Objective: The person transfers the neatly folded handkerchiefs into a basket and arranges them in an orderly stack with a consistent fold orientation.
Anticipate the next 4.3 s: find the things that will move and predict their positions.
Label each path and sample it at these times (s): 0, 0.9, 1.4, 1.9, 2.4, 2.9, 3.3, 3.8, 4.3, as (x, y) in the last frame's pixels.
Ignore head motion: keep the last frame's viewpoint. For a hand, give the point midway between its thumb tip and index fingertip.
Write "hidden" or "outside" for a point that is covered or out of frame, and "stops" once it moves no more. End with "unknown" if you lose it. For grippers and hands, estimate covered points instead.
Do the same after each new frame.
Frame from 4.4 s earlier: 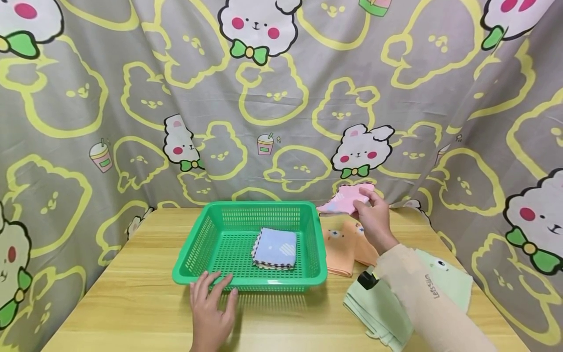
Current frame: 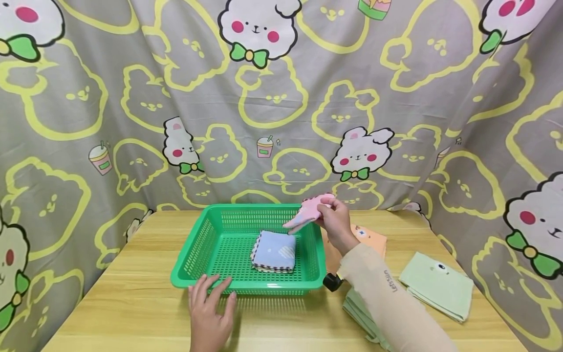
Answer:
pink patterned folded handkerchief: (309, 212) (302, 215) (298, 219) (294, 222) (294, 221) (290, 221) (289, 220) (280, 222) (274, 227)
right hand: (319, 204) (310, 207) (307, 209) (303, 211) (303, 211) (299, 210) (298, 210) (289, 212) (281, 219)

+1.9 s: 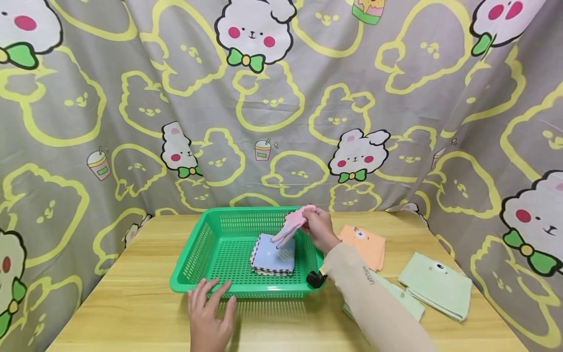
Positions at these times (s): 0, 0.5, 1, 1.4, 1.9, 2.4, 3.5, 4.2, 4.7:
pink patterned folded handkerchief: (293, 224) (293, 223) (289, 223) (288, 222) (278, 224) (273, 229) (269, 246) (277, 248) (277, 249)
right hand: (302, 213) (301, 213) (298, 212) (296, 212) (287, 214) (279, 221) (275, 233) (280, 236) (279, 228)

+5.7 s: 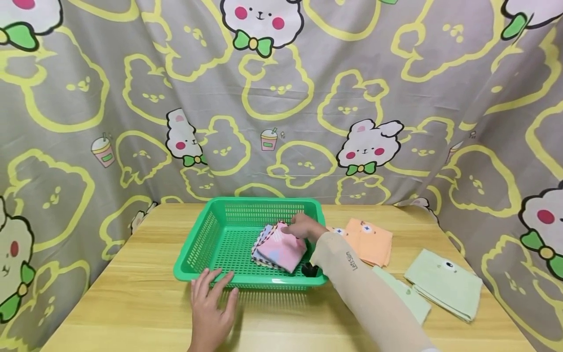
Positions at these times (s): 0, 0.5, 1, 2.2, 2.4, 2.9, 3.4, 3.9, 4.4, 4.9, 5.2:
pink patterned folded handkerchief: (281, 247) (281, 251) (277, 251) (266, 253) (266, 252) (277, 243) stops
light blue folded handkerchief: (266, 241) (264, 243) hidden hidden hidden (276, 264) stops
right hand: (286, 226) (289, 230) (288, 237) (276, 245) (278, 252) (287, 244) (286, 241) (287, 223) (311, 214) (335, 212) (346, 218)

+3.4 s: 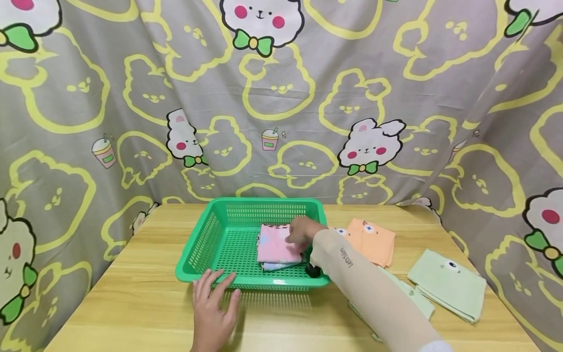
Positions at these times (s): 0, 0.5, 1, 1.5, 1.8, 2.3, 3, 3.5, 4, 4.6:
orange folded handkerchief with bear face: (341, 233) (341, 233) (341, 233) (341, 233) (341, 233) (341, 233) (346, 250) (345, 249) (345, 248) (346, 244)
right hand: (288, 242) (289, 223) (312, 214) (337, 212) (347, 218) (360, 232) (359, 244) (356, 241) (354, 238) (358, 235)

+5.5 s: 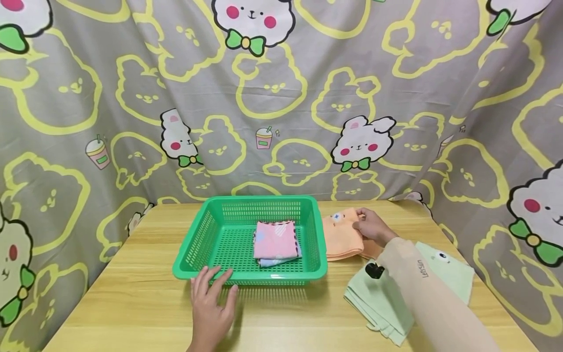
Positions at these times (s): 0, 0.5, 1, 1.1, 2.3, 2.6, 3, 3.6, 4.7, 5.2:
orange folded handkerchief with bear face: (342, 235) (343, 237) (343, 233) (343, 232) (348, 222) (348, 220) (349, 217) (349, 210) (347, 202) (345, 199)
right hand: (354, 222) (353, 228) (355, 222) (355, 222) (363, 210) (364, 206) (364, 203) (364, 197) (361, 188) (359, 184)

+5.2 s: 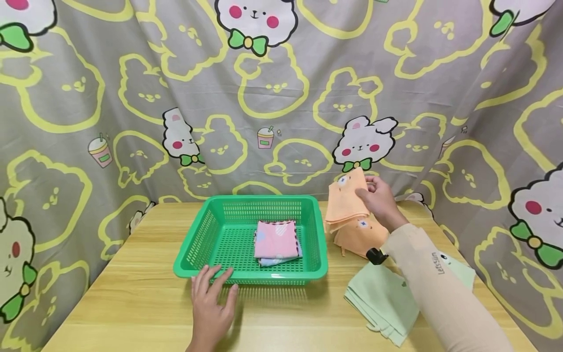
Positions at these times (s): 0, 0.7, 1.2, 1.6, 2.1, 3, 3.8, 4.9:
orange folded handkerchief with bear face: (347, 199) (343, 196) (340, 195) (336, 196) (331, 198) (322, 199) (312, 201) (303, 205)
right hand: (360, 184) (356, 181) (353, 180) (349, 181) (344, 182) (334, 182) (323, 186) (313, 190)

